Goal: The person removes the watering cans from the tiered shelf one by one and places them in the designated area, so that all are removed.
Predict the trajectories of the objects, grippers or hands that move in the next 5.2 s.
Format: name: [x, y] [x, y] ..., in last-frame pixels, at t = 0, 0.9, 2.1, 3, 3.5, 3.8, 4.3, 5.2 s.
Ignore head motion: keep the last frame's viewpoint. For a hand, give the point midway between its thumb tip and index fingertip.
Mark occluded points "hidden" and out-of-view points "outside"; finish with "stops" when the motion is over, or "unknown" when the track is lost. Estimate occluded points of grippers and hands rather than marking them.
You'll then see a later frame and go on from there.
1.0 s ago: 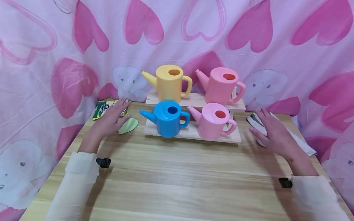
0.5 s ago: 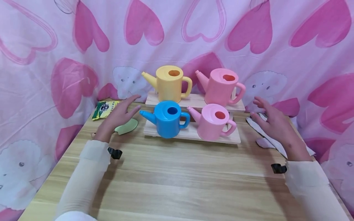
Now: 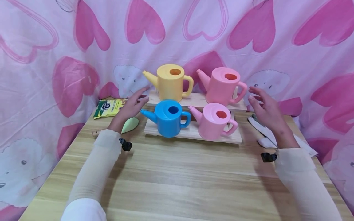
coral pink watering can: [223, 85] [223, 85] [226, 81] [220, 91] [184, 131] [170, 146] [159, 148] [151, 150]
right hand: [250, 91] [242, 87] [248, 83] [248, 97] [211, 137] [194, 154] [176, 164] [163, 167]

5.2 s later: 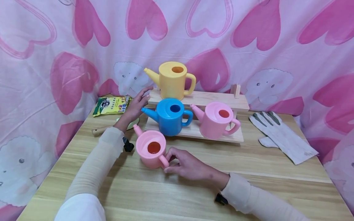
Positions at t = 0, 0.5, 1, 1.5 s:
right hand: [164, 167] [161, 166] [172, 148] [195, 71]

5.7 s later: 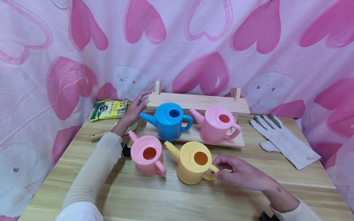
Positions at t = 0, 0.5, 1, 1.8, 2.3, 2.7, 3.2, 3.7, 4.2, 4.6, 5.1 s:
light pink watering can: [217, 125] [217, 125] [217, 125] [217, 125] [217, 125] [217, 125] [217, 125] [219, 125] [227, 130] [232, 141] [233, 151]
right hand: [214, 173] [212, 173] [211, 173] [236, 139] [241, 125] [235, 125] [235, 126] [237, 128] [247, 134] [255, 147] [256, 160]

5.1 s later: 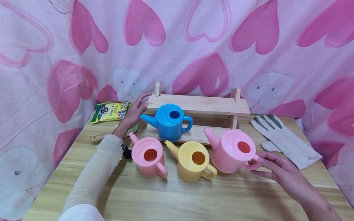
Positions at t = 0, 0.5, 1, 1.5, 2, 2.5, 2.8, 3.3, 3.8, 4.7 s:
light pink watering can: [233, 151] [230, 156] stops
right hand: [256, 160] [250, 165] [247, 165] [247, 165] [247, 165] [249, 147] [240, 132] [211, 121] [192, 119] [186, 122]

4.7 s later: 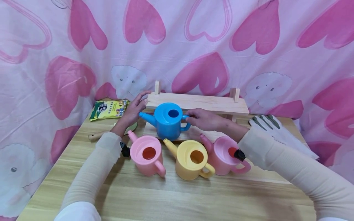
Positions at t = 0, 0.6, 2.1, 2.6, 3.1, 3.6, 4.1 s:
blue watering can: [168, 121] [167, 121] [241, 114] [266, 128] [271, 143] [268, 156] hidden
right hand: [185, 121] [185, 120] [267, 120] [293, 136] [298, 155] [293, 166] unknown

